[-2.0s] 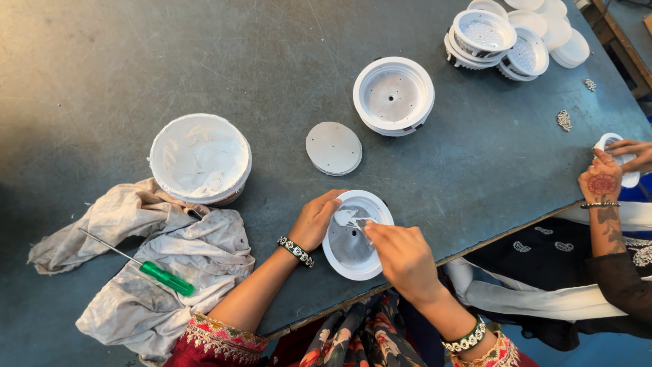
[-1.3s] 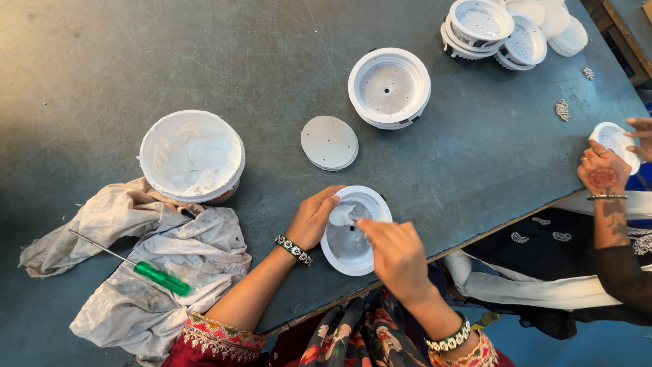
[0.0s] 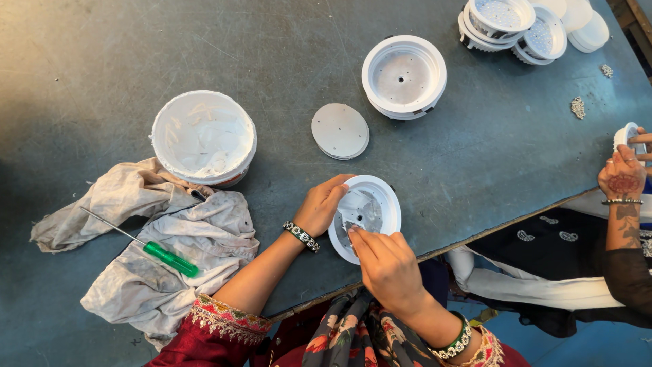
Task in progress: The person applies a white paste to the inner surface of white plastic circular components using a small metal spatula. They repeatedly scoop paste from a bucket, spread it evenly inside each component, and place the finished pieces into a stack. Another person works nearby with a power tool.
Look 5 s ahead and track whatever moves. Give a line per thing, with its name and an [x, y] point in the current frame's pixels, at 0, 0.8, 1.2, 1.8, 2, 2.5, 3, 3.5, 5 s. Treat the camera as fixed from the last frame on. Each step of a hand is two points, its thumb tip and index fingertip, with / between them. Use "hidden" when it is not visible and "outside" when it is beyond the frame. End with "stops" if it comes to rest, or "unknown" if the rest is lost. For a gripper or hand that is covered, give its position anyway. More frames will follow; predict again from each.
small metal spatula: [351, 228] [384, 226] [371, 208] [365, 199] [368, 215] [372, 204] [393, 212] [374, 214] [393, 221]
left hand: [342, 185]/[356, 180] [341, 185]/[355, 180] [343, 186]/[354, 178] [343, 187]/[354, 178] [342, 186]/[353, 178] [342, 188]/[351, 181] [340, 185]/[334, 176] [345, 187]/[347, 181] [342, 185]/[344, 180]
right hand: [357, 250]/[351, 230] [414, 236]/[394, 228] [372, 224]/[371, 209] [380, 211]/[370, 199] [378, 234]/[368, 219] [388, 216]/[375, 206] [406, 225]/[402, 213] [390, 234]/[375, 219] [405, 232]/[396, 219]

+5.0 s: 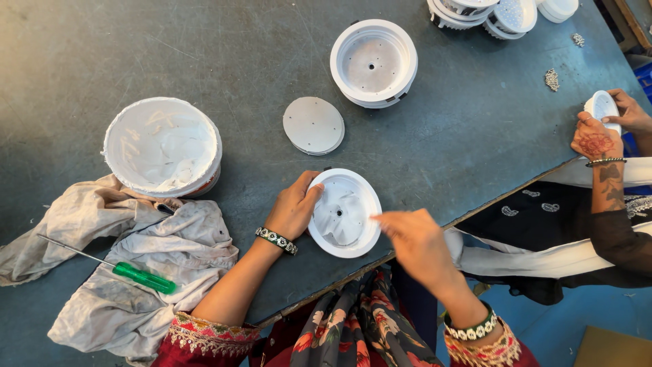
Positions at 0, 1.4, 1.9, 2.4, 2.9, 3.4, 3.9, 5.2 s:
small metal spatula: [374, 218] [415, 203] [367, 188] [216, 143] [169, 145] [201, 124] [292, 195] [315, 190]
round metal LED plate: [313, 124] [353, 185] [310, 179] [286, 177] [281, 162] [292, 163] [279, 172] [293, 178]
left hand: [320, 185]/[322, 178] [324, 174]/[332, 167] [248, 162]/[322, 141] [231, 150]/[299, 129] [227, 142]/[284, 113] [237, 147]/[298, 129] [227, 179]/[274, 128] [278, 209]/[284, 127]
right hand: [387, 229]/[377, 216] [426, 209]/[422, 205] [380, 194]/[375, 183] [233, 150]/[223, 134] [165, 154]/[159, 148] [206, 129]/[193, 112] [312, 216]/[305, 201] [331, 198]/[325, 185]

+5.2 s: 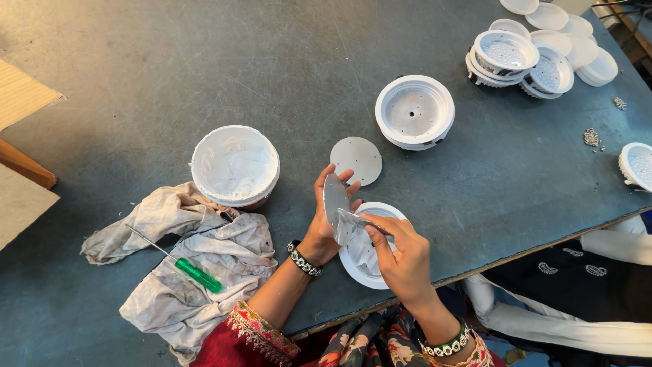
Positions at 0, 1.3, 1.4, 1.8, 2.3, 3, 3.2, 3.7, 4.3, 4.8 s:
small metal spatula: [357, 219] [351, 228] [350, 228] [360, 255] [363, 230] [367, 236] [366, 263] [386, 220] [365, 211] [353, 224]
round metal LED plate: [337, 208] [339, 216] [337, 216] [318, 205] [346, 223] [344, 222] [341, 220] [357, 230] [354, 228] [349, 226]
left hand: [326, 231]/[332, 165] [293, 191]/[350, 177] [291, 192]/[347, 179] [276, 184]/[319, 170] [317, 199]/[359, 180] [311, 196]/[354, 180] [311, 197]/[348, 177] [343, 246]/[366, 184] [342, 246]/[358, 179] [336, 240]/[346, 177]
right hand: [370, 228]/[366, 216] [375, 253]/[357, 235] [375, 258]/[355, 240] [386, 272]/[368, 258] [390, 245]/[373, 234] [391, 250]/[378, 241] [394, 272]/[378, 260] [397, 228]/[395, 215] [376, 226]/[373, 212] [364, 244]/[359, 228]

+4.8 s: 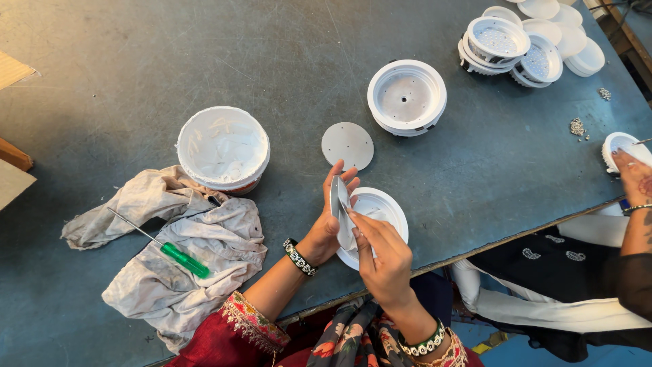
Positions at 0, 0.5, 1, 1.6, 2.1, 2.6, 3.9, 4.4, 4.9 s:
small metal spatula: [346, 209] [352, 203] [342, 250] [339, 242] [357, 244] [367, 171] [225, 152] [234, 155] [281, 131]
round metal LED plate: [341, 212] [332, 206] [327, 206] [327, 204] [324, 205] [329, 197] [329, 195] [329, 199] [324, 193]
left hand: [329, 225]/[339, 163] [299, 187]/[345, 162] [295, 188]/[333, 159] [299, 194]/[325, 161] [288, 186]/[327, 159] [283, 169]/[327, 155] [304, 170]/[330, 155] [303, 170]/[340, 164] [285, 169]/[328, 156]
right hand: [356, 229]/[353, 213] [369, 218]/[361, 203] [366, 265]/[356, 249] [359, 260]/[349, 245] [376, 258]/[370, 245] [393, 186]/[381, 166] [238, 145]/[222, 147] [241, 153]/[227, 152] [296, 137]/[285, 128]

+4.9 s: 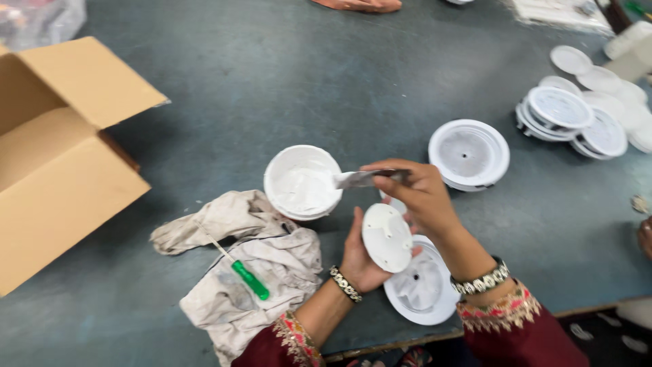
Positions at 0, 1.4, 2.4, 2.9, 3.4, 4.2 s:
small metal spatula: [365, 178] [408, 240] [406, 258] [429, 259] [417, 250] [419, 244]
round metal LED plate: [387, 238] [402, 248] [399, 245] [402, 251] [406, 258] [403, 252]
left hand: [354, 209]/[395, 202] [390, 265]/[400, 197] [378, 250]/[395, 199] [379, 245]/[416, 209] [385, 245]/[422, 219] [384, 242]/[416, 212]
right hand: [378, 187]/[368, 176] [416, 266]/[413, 245] [425, 284]/[415, 266] [452, 283]/[447, 268] [441, 270]/[429, 253] [430, 264]/[429, 246]

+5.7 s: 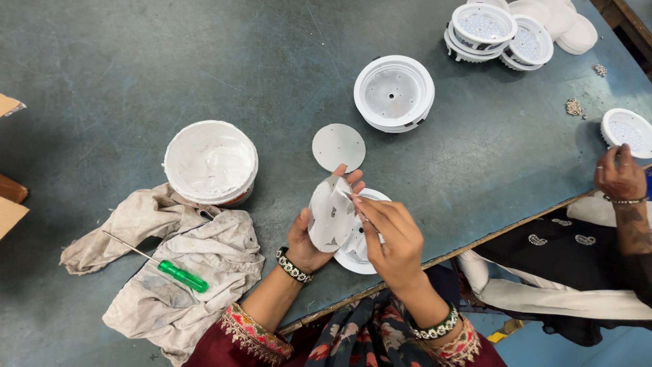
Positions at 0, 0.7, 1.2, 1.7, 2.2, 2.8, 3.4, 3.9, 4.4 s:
small metal spatula: [350, 197] [358, 208] [345, 212] [403, 249] [487, 282] [527, 295] [523, 292] [522, 290] [496, 271]
white round plastic housing: [364, 231] [364, 231] [364, 231] [364, 231] [364, 231] [393, 227] [559, 142] stops
round metal LED plate: [332, 213] [326, 212] [322, 211] [330, 212] [393, 239] [400, 229] [558, 142] stops
white round plastic housing: [394, 91] [394, 91] [394, 91] [394, 91] [394, 91] [394, 91] [394, 91] [398, 89] [425, 229]
left hand: [303, 211]/[344, 168] [287, 198]/[342, 169] [285, 192]/[340, 170] [289, 192]/[338, 169] [416, 264]/[413, 210] [366, 226]/[349, 210] [442, 150]/[446, 122] [405, 124]/[411, 119] [436, 271]/[443, 245]
right hand: [364, 215]/[358, 198] [371, 225]/[366, 207] [359, 234]/[345, 215] [414, 264]/[411, 249] [497, 294]/[499, 282] [531, 301]/[527, 287] [532, 299]/[532, 288] [532, 296]/[532, 286] [509, 278]/[505, 270]

